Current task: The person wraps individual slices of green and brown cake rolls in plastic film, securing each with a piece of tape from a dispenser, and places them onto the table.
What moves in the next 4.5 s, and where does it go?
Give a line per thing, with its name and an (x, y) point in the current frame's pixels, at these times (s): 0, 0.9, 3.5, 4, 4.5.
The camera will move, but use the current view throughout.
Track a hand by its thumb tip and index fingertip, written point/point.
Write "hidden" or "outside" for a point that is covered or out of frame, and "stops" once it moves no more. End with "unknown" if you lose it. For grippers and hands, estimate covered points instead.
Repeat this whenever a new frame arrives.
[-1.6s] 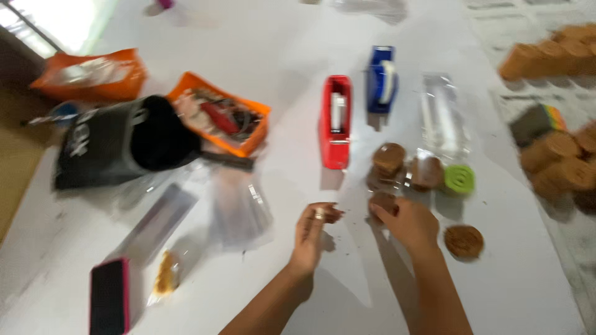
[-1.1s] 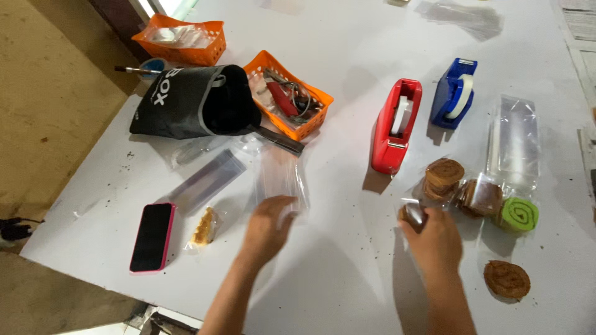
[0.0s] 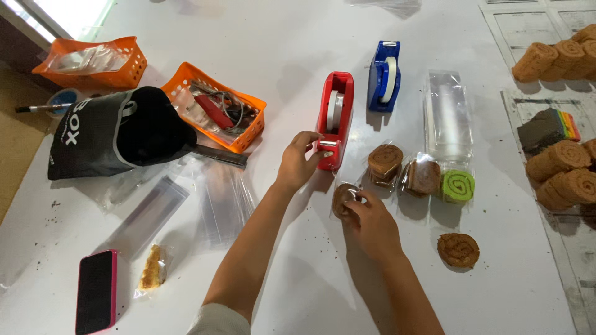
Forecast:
wrapped brown cake roll slice: (346, 200) (339, 185) (348, 179) stops
clear plastic film sheet: hidden hidden hidden (231, 214) (316, 243)
left hand: (325, 154)/(321, 139) (288, 185)/(285, 161) (240, 259)/(235, 238) (242, 228)/(252, 214) (264, 205)/(320, 220)
right hand: (348, 217)/(347, 207) (347, 206)/(339, 191) unknown

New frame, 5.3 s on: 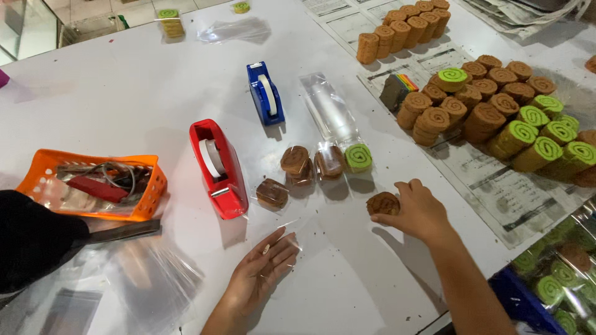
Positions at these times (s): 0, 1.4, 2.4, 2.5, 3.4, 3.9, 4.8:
brown cake roll slice: (383, 206) (291, 247) (268, 251) (268, 252) (263, 250) (266, 254) (267, 256)
clear plastic film sheet: (279, 249) (275, 258) (267, 259) (267, 259) (282, 241) (270, 254) (268, 256)
left hand: (273, 252)/(281, 232) (251, 250)/(284, 229) (251, 248)/(273, 233) (250, 248)/(273, 233) (263, 241)/(268, 234) (269, 250)/(273, 244) (264, 251)/(276, 239)
right hand: (372, 219)/(397, 190) (299, 265)/(280, 233) (274, 267)/(265, 235) (273, 268)/(264, 236) (300, 223)/(302, 232) (283, 251)/(285, 261) (278, 259)/(285, 253)

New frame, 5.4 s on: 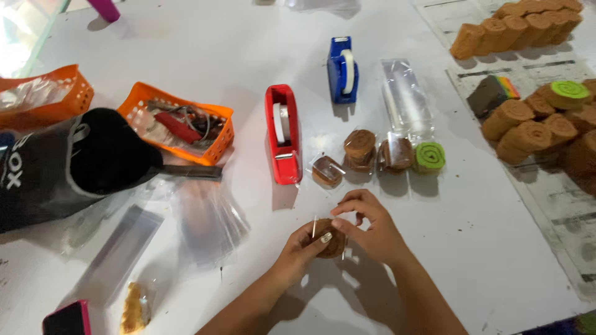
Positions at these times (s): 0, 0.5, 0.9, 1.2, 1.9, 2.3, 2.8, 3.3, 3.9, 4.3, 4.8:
brown cake roll slice: (328, 238) (328, 238) (329, 238) (331, 241) (333, 228) (326, 224) (321, 219) (310, 210) (297, 199) (295, 199) (280, 197)
clear plastic film sheet: (329, 236) (329, 235) (330, 236) (331, 240) (334, 230) (327, 224) (321, 219) (310, 210) (297, 199) (295, 199) (280, 197)
piece of clear tape: hidden hidden hidden hidden hidden hidden hidden hidden (284, 142) (286, 144) (289, 156)
left hand: (326, 236)/(338, 225) (326, 235)/(336, 223) (325, 235)/(321, 202) (326, 239)/(319, 203) (328, 232)/(323, 212) (323, 227)/(319, 213) (322, 221)/(315, 209) (308, 216)/(302, 205) (294, 204)/(287, 195) (293, 202)/(286, 194) (278, 200)/(273, 194)
right hand: (335, 221)/(332, 215) (335, 217)/(335, 219) (330, 231)/(328, 208) (329, 230)/(335, 228) (337, 225)/(338, 222) (358, 196)/(356, 215) (345, 204)/(341, 159) (305, 222)/(266, 185) (276, 146)/(284, 155) (276, 145)/(295, 137) (289, 161)/(291, 167)

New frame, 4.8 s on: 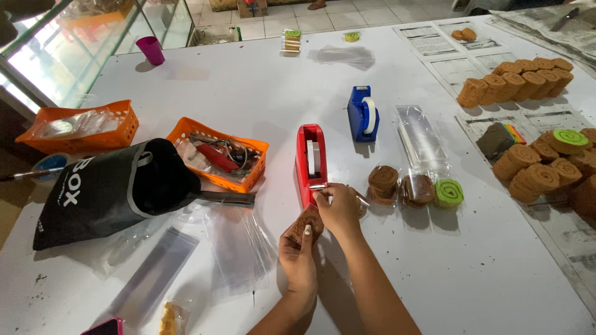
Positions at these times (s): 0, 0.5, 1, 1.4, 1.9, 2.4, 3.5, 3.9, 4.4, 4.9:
brown cake roll slice: (306, 226) (308, 226) (347, 248) (353, 255) (352, 255) (349, 254) (343, 254) (349, 259) (358, 244) (343, 217)
clear plastic film sheet: (306, 226) (308, 226) (347, 248) (353, 255) (352, 255) (349, 254) (343, 254) (349, 259) (358, 245) (343, 217)
piece of clear tape: (317, 188) (318, 192) (388, 198) (364, 238) (351, 242) (351, 242) hidden hidden hidden hidden
left hand: (305, 229)/(299, 223) (307, 230)/(300, 223) (346, 252)/(341, 237) (351, 255)/(346, 243) (350, 256)/(347, 242) (350, 256)/(345, 241) (345, 253)/(343, 240) (350, 258)/(348, 244) (344, 248)/(340, 234) (332, 212)/(329, 209)
right hand: (317, 192)/(317, 199) (318, 196)/(319, 199) (396, 206)/(394, 197) (380, 246)/(367, 235) (374, 252)/(352, 246) (375, 253)/(352, 249) (367, 250)/(351, 240) (355, 254)/(354, 251) (364, 236)/(364, 239) (390, 245)/(388, 220)

